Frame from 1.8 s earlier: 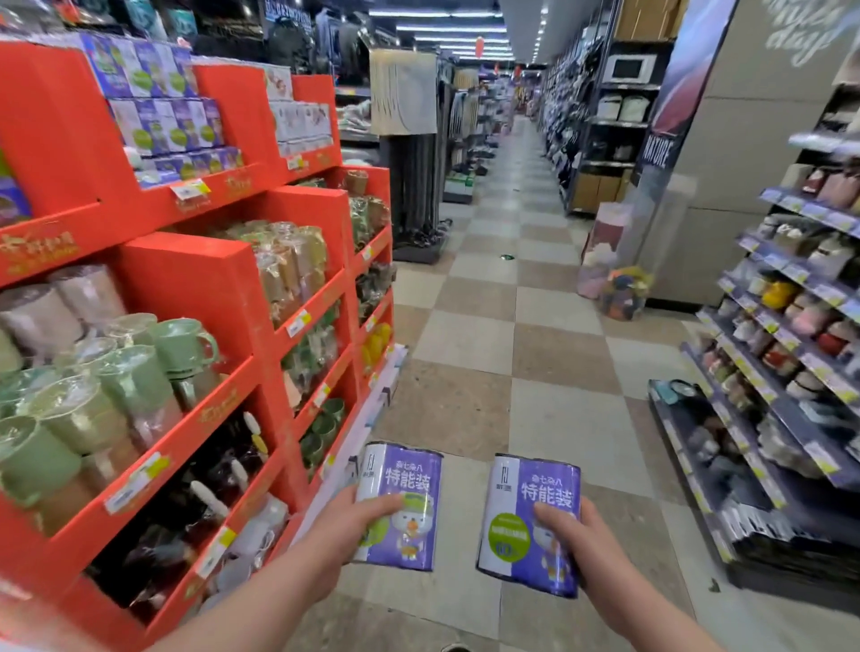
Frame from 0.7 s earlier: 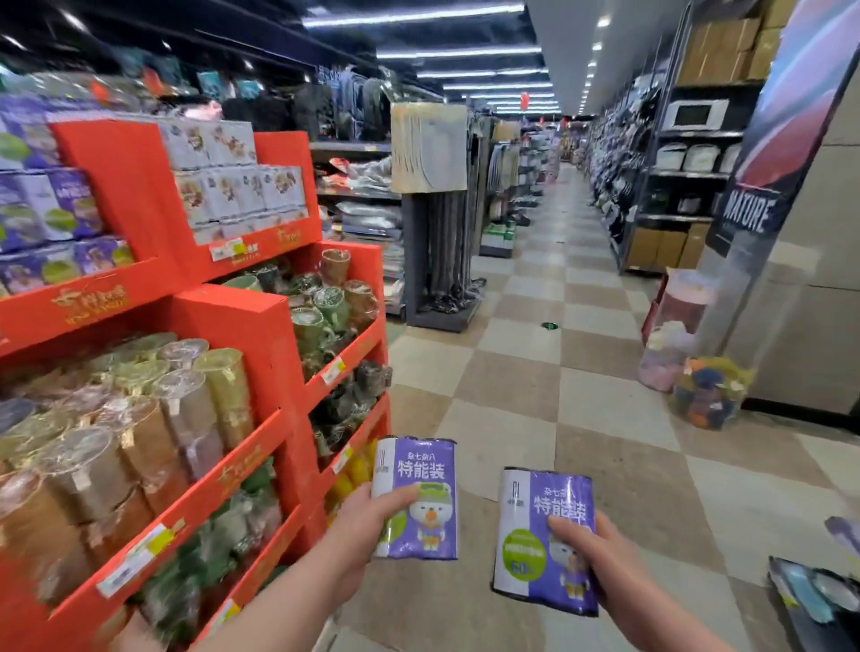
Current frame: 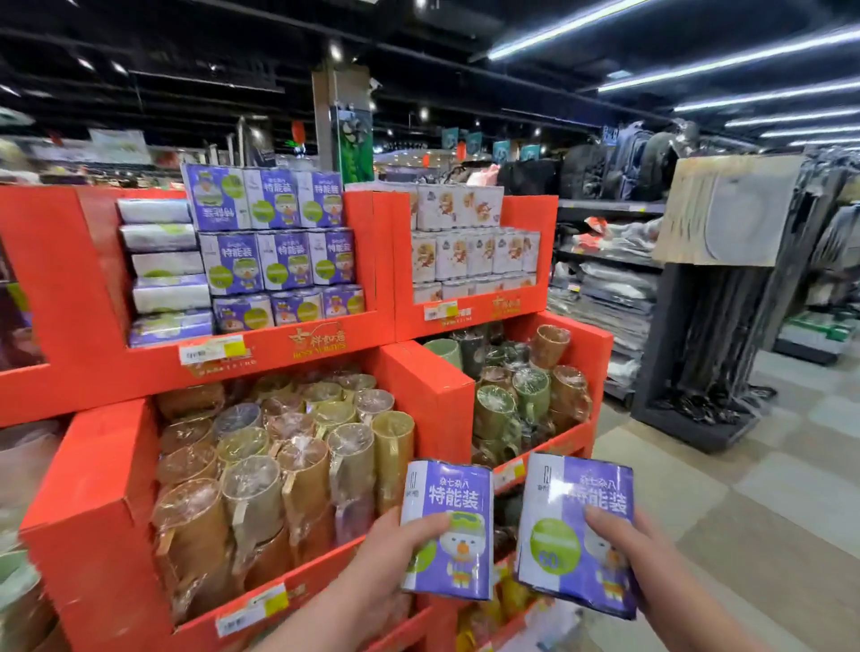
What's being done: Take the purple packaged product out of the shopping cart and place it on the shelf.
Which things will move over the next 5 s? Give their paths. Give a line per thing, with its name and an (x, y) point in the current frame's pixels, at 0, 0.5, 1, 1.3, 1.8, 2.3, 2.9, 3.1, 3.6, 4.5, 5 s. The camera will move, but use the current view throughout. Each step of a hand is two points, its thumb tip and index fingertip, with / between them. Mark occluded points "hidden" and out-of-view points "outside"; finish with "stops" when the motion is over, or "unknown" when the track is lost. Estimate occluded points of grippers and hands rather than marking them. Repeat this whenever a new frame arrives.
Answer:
purple twin-roll pack: (576, 534) (388, 361) (287, 292) (254, 289) (247, 299) (241, 312) (247, 324) (247, 324) (251, 324) (259, 325) (260, 324)
purple twin-roll pack: (446, 528) (296, 381) (219, 323) (197, 317) (185, 302) (176, 301) (172, 307) (190, 296) (274, 266) (298, 302) (296, 298)
left hand: (457, 532)/(454, 518) (310, 389)/(304, 387) (216, 335)/(217, 334) (193, 332)/(187, 328) (185, 315)/(182, 315) (174, 315)/(181, 313) (170, 319)/(177, 317) (188, 308)/(191, 308) (269, 266)/(264, 266) (272, 317)/(262, 284) (274, 316)/(259, 304)
right hand: (568, 521)/(570, 495) (379, 351)/(380, 346) (284, 279)/(287, 272) (254, 278)/(258, 267) (250, 292)/(256, 279) (245, 309)/(243, 261) (252, 318)/(243, 294) (251, 314)/(243, 298) (278, 267)/(280, 247) (306, 317)/(301, 286) (302, 308)/(294, 285)

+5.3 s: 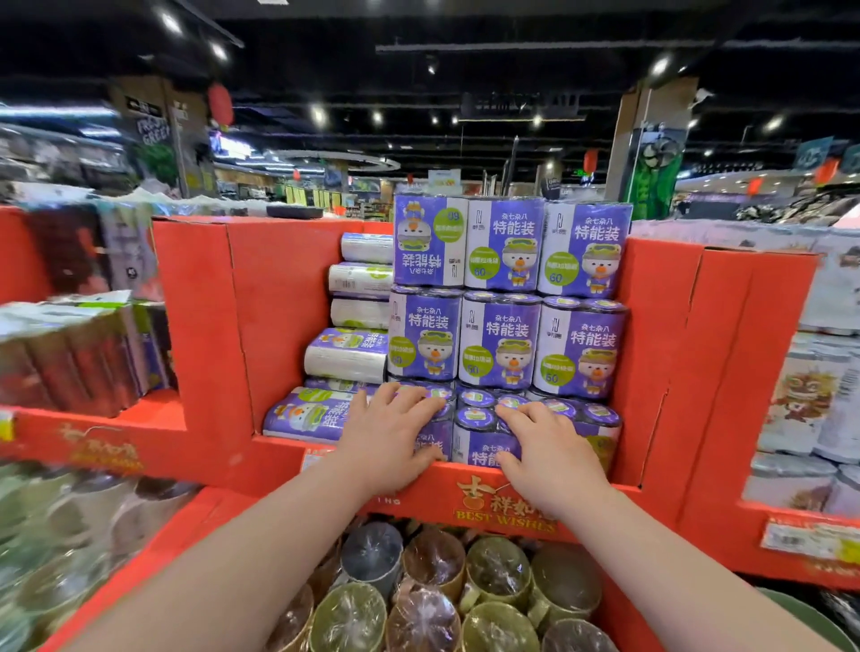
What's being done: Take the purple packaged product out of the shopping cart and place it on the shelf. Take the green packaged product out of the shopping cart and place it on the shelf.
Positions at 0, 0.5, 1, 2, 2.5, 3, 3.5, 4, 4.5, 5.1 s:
left hand: (443, 444)/(443, 391) (279, 547)/(276, 471) unknown
right hand: (494, 439)/(495, 391) (384, 636)/(382, 560) outside outside outside outside outside outside outside outside

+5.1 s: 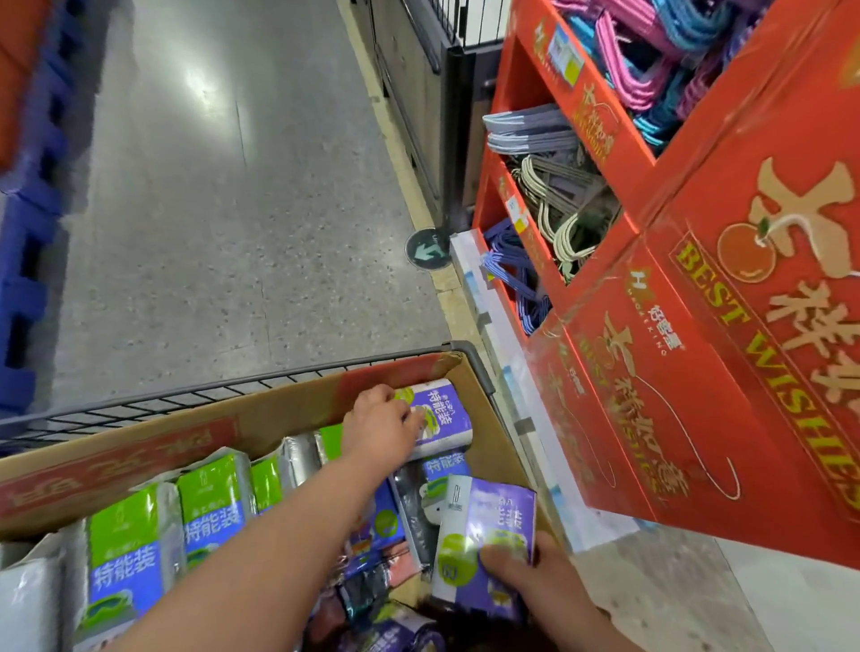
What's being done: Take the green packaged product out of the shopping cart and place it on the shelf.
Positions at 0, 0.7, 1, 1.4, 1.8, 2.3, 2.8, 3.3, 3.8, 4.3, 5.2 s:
purple twin-roll pack: (484, 544) (506, 570) (523, 570) (569, 635) outside hidden hidden hidden hidden hidden hidden
purple twin-roll pack: (430, 418) (436, 496) (427, 547) (427, 647) outside hidden hidden hidden hidden hidden outside
left hand: (418, 409)/(404, 415) (453, 518)/(409, 504) (438, 572)/(411, 541) outside/(416, 594) outside unknown
right hand: (476, 559)/(486, 545) (499, 594)/(510, 565) (515, 590)/(526, 559) outside/(571, 617) outside unknown

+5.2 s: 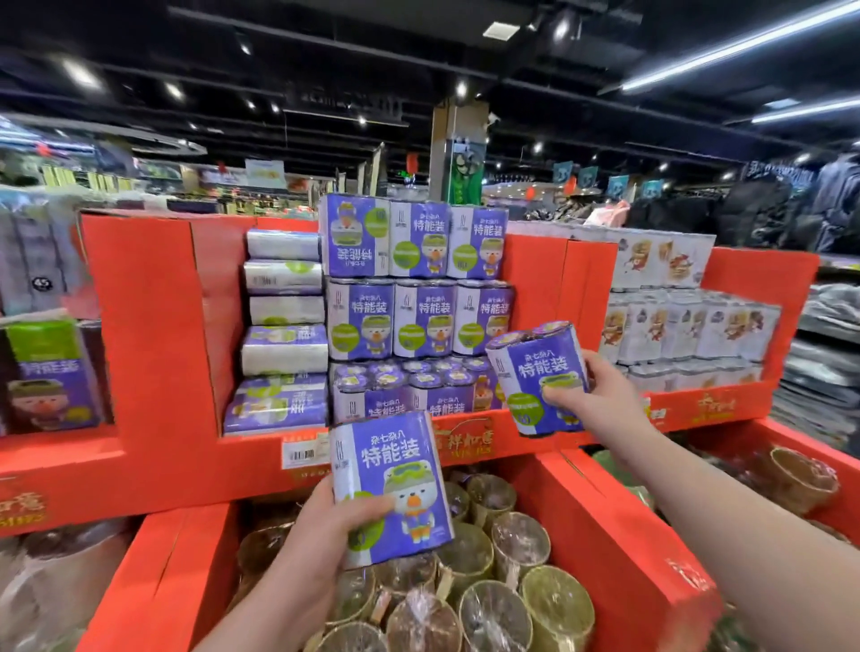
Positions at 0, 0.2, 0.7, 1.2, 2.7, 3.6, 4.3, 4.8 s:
purple twin-roll pack: (540, 379) (516, 356) (506, 352) (509, 355) (503, 388) stops
purple twin-roll pack: (391, 488) (366, 472) (392, 453) (405, 438) (432, 413) (490, 325) stops
left hand: (402, 525)/(395, 474) (378, 504)/(370, 454) (409, 478)/(395, 435) (427, 468)/(410, 426) (445, 432)/(422, 405) (426, 396)/(408, 356) (428, 395)/(409, 357) (423, 387)/(408, 360)
right hand: (538, 398)/(553, 363) (523, 380)/(528, 350) (506, 368)/(529, 304) (499, 354)/(493, 317) (460, 344)/(452, 333) (488, 322)/(484, 284) (496, 319)/(469, 279) (485, 342)/(480, 288)

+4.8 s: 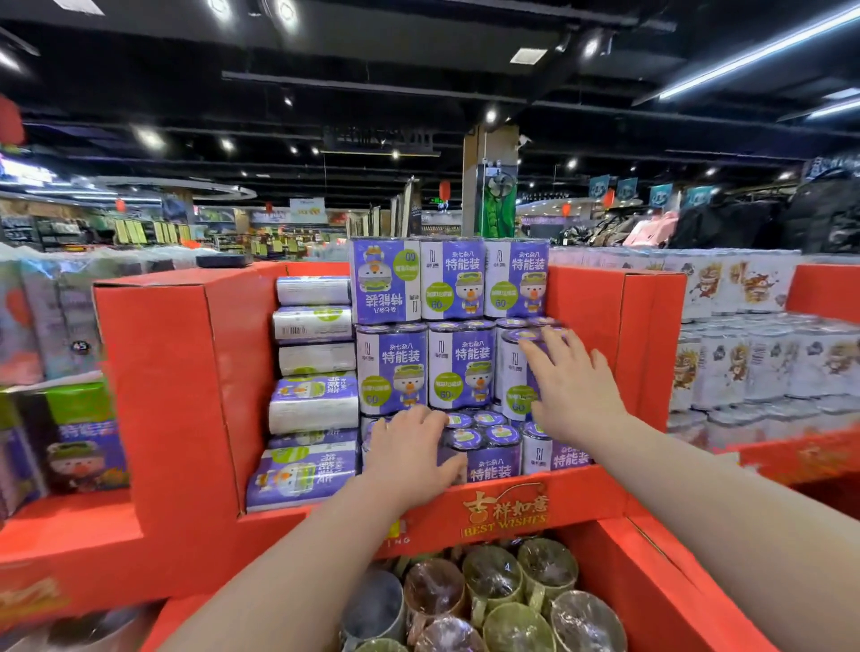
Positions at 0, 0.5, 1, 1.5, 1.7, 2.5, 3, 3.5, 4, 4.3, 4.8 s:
left hand: (464, 450)/(446, 416) outside/(361, 588) unknown
right hand: (534, 395)/(524, 332) (447, 632)/(423, 581) outside unknown

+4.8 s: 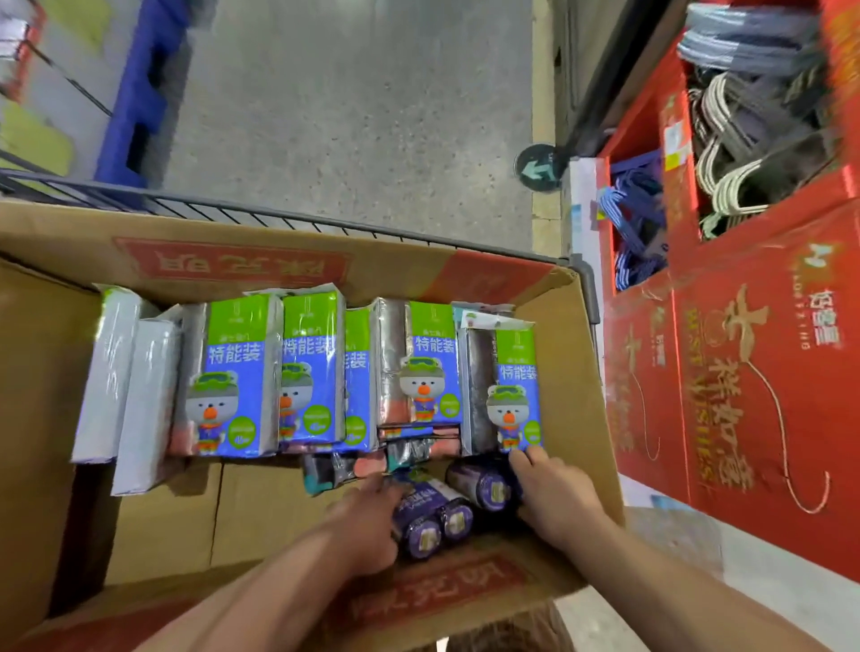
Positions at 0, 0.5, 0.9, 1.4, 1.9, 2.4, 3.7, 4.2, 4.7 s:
purple twin-roll pack: (430, 514) (433, 515) (404, 530) (485, 640) outside hidden hidden hidden hidden
purple twin-roll pack: (486, 484) (492, 484) (515, 495) outside hidden hidden hidden hidden hidden
left hand: (387, 533)/(411, 477) (401, 540)/(427, 477) (407, 551)/(414, 496) (449, 590)/(517, 603) unknown
right hand: (516, 499)/(510, 446) (517, 506)/(514, 459) (517, 507)/(545, 482) outside unknown

